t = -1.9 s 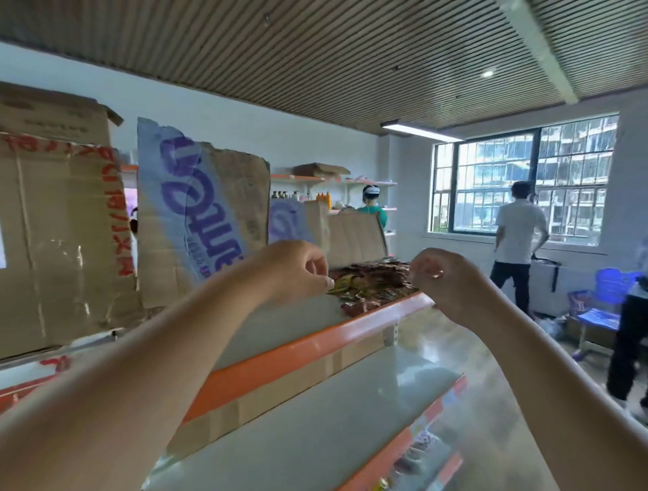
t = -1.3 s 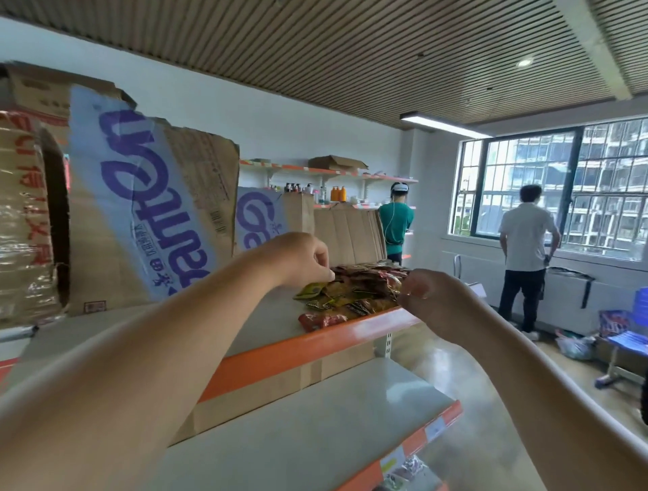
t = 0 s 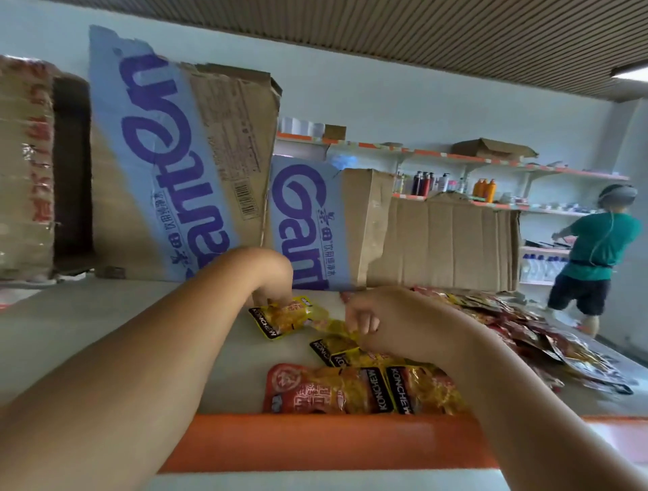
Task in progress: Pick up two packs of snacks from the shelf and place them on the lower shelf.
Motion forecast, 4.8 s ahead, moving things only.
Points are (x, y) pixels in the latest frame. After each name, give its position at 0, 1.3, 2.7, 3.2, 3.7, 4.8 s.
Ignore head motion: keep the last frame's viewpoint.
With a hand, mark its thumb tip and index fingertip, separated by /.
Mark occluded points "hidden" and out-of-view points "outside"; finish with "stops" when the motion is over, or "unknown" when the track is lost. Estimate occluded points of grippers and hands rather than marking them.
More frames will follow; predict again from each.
yellow snack pack: (283, 316) (273, 317) (89, 234) hidden hidden outside
yellow snack pack: (334, 328) (319, 317) (167, 223) hidden hidden outside
left hand: (284, 302)/(280, 299) (294, 329)/(279, 305) (132, 280)/(128, 213) unknown
right hand: (360, 340)/(350, 333) (330, 333)/(342, 320) (224, 261)/(243, 248) outside outside outside

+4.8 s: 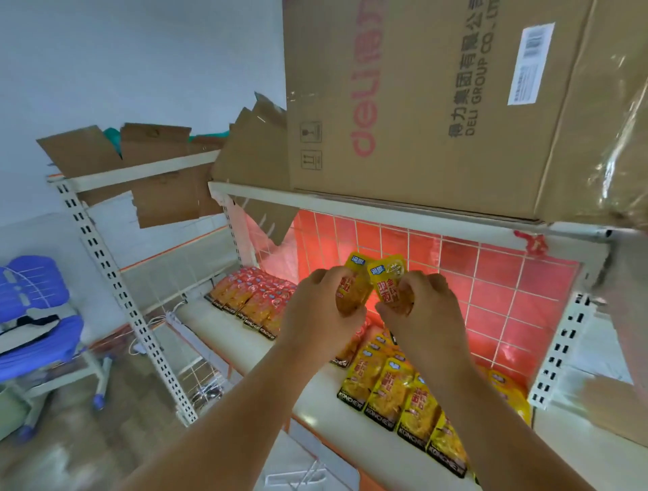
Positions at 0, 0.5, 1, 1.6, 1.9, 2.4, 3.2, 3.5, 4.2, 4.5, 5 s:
yellow snack pack: (351, 286) (334, 342) (321, 341) (319, 344) (321, 346) (320, 342) (320, 342) hidden hidden hidden hidden
yellow snack pack: (392, 286) (369, 367) (354, 369) (353, 372) (353, 373) (357, 370) (357, 370) hidden hidden hidden hidden
left hand: (364, 304)/(351, 269) (369, 377)/(360, 353) (374, 388)/(364, 358) (371, 390)/(361, 354) (371, 393)/(362, 359) (367, 373)/(365, 333) (521, 178)/(527, 134) outside unknown
right hand: (377, 306)/(396, 290) (384, 379)/(407, 379) (377, 391)/(401, 394) (375, 386)/(401, 383) (375, 388)/(399, 386) (386, 368)/(404, 377) (557, 152)/(595, 146) unknown

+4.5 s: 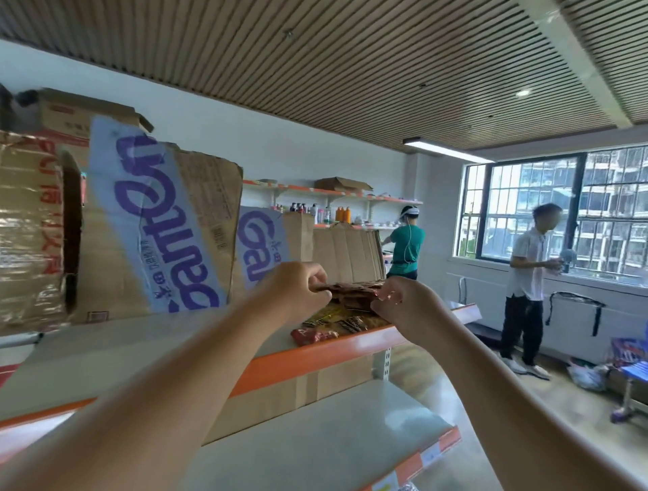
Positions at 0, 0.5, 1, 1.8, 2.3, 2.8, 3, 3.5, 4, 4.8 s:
red snack pack: (314, 335) (313, 333) (298, 327) (270, 325) (261, 323) (238, 325) (239, 326) (234, 327) (236, 323) (115, 281)
red snack pack: hidden hidden (310, 292) (291, 307) (285, 310) (298, 313) (287, 314) (279, 311) (279, 301) (195, 266)
left hand: (331, 290)/(328, 281) (340, 338)/(325, 328) (280, 325)/(295, 310) (266, 335)/(254, 322) (278, 334)/(262, 316) (253, 330)/(233, 318) (256, 331)/(232, 319) (252, 331)/(233, 318) (251, 326)/(238, 309) (140, 305)/(112, 272)
right hand: (369, 303)/(379, 299) (340, 286)/(346, 284) (311, 286)/(312, 283) (294, 300)/(285, 303) (292, 317)/(277, 308) (296, 297)/(282, 306) (281, 306)/(282, 305) (282, 320)/(285, 309) (288, 306)/(286, 297) (196, 296)/(209, 276)

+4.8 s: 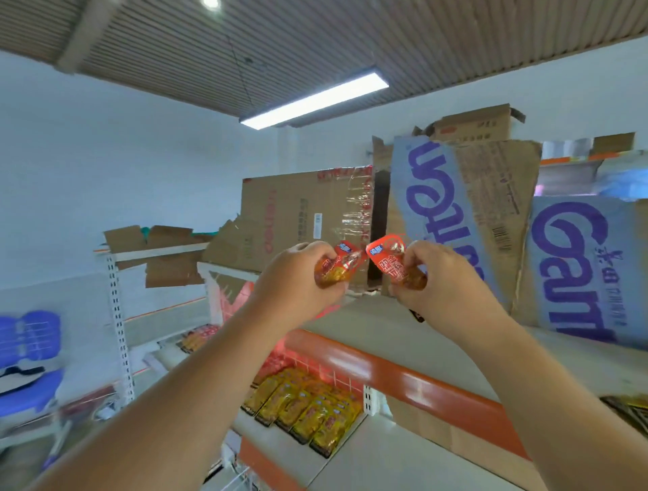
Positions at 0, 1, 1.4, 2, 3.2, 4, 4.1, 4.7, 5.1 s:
red snack pack: (339, 264) (119, 299) (147, 297) (206, 313) (228, 369) (232, 376) (232, 377) (228, 374) (200, 354)
red snack pack: (395, 263) (160, 297) (182, 295) (231, 313) (256, 372) stops
left hand: (347, 285)/(338, 258) (125, 311)/(117, 291) (153, 304)/(147, 290) (208, 317)/(207, 310) (221, 372)/(232, 365) (227, 380)/(237, 373) (226, 382)/(238, 374) (223, 378)/(232, 370) (199, 355)/(205, 349)
right hand: (392, 291)/(407, 276) (156, 314)/(170, 306) (177, 304)/(186, 296) (223, 320)/(236, 312) (250, 375)/(271, 363) (235, 418)/(256, 399) (237, 413)/(256, 397) (231, 404)/(247, 386) (197, 376)/(208, 364)

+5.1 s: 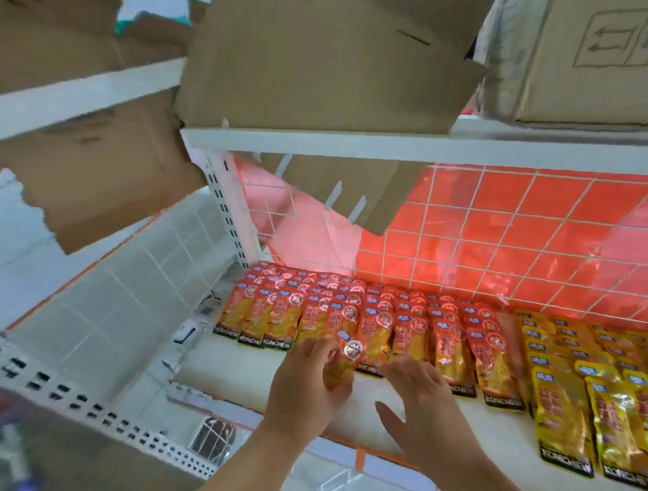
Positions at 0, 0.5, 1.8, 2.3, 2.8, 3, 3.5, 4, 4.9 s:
red snack pack: (342, 361) (233, 319) (237, 314) (230, 319) (230, 319) (230, 319) (230, 319) (230, 319) hidden
left hand: (352, 372)/(339, 344) (241, 324)/(228, 313) (249, 319)/(234, 305) (367, 382)/(373, 358) (464, 380)/(477, 361) (449, 383)/(469, 356) (441, 392)/(458, 364) (461, 385)/(469, 356) unknown
right hand: (379, 414)/(382, 378) (330, 433)/(326, 402) (423, 382)/(422, 360) (481, 352)/(478, 324) (474, 361)/(469, 334) (478, 371)/(472, 340) (474, 374)/(472, 335) (477, 367)/(472, 335) unknown

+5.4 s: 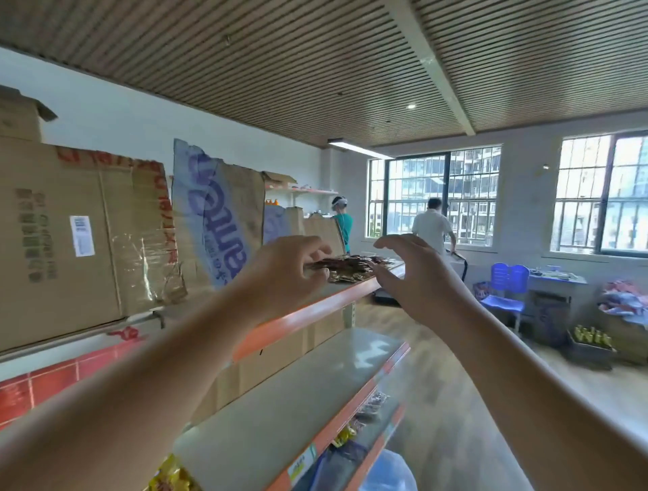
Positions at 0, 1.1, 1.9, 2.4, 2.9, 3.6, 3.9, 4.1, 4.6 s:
yellow snack pack: hidden (335, 276) (335, 276) (320, 272) (292, 277) (270, 292) (279, 287) (280, 287) (278, 282)
yellow snack pack: hidden (347, 272) (333, 287) (314, 290) (300, 286) (307, 290) (309, 284) (311, 282) (306, 287)
left hand: (324, 271)/(331, 252) (357, 246)/(358, 247) (348, 276)/(334, 275) (326, 282)/(304, 280) (288, 279)/(284, 283) (268, 284)/(258, 288) (292, 288)/(268, 286) (289, 289)/(274, 282) (284, 287)/(275, 276)
right hand: (375, 269)/(373, 245) (382, 244)/(380, 239) (356, 255)/(356, 253) (326, 261)/(327, 260) (308, 273)/(303, 274) (303, 282)/(309, 276) (307, 281)/(304, 274) (310, 282)/(305, 275) (319, 287)/(308, 280)

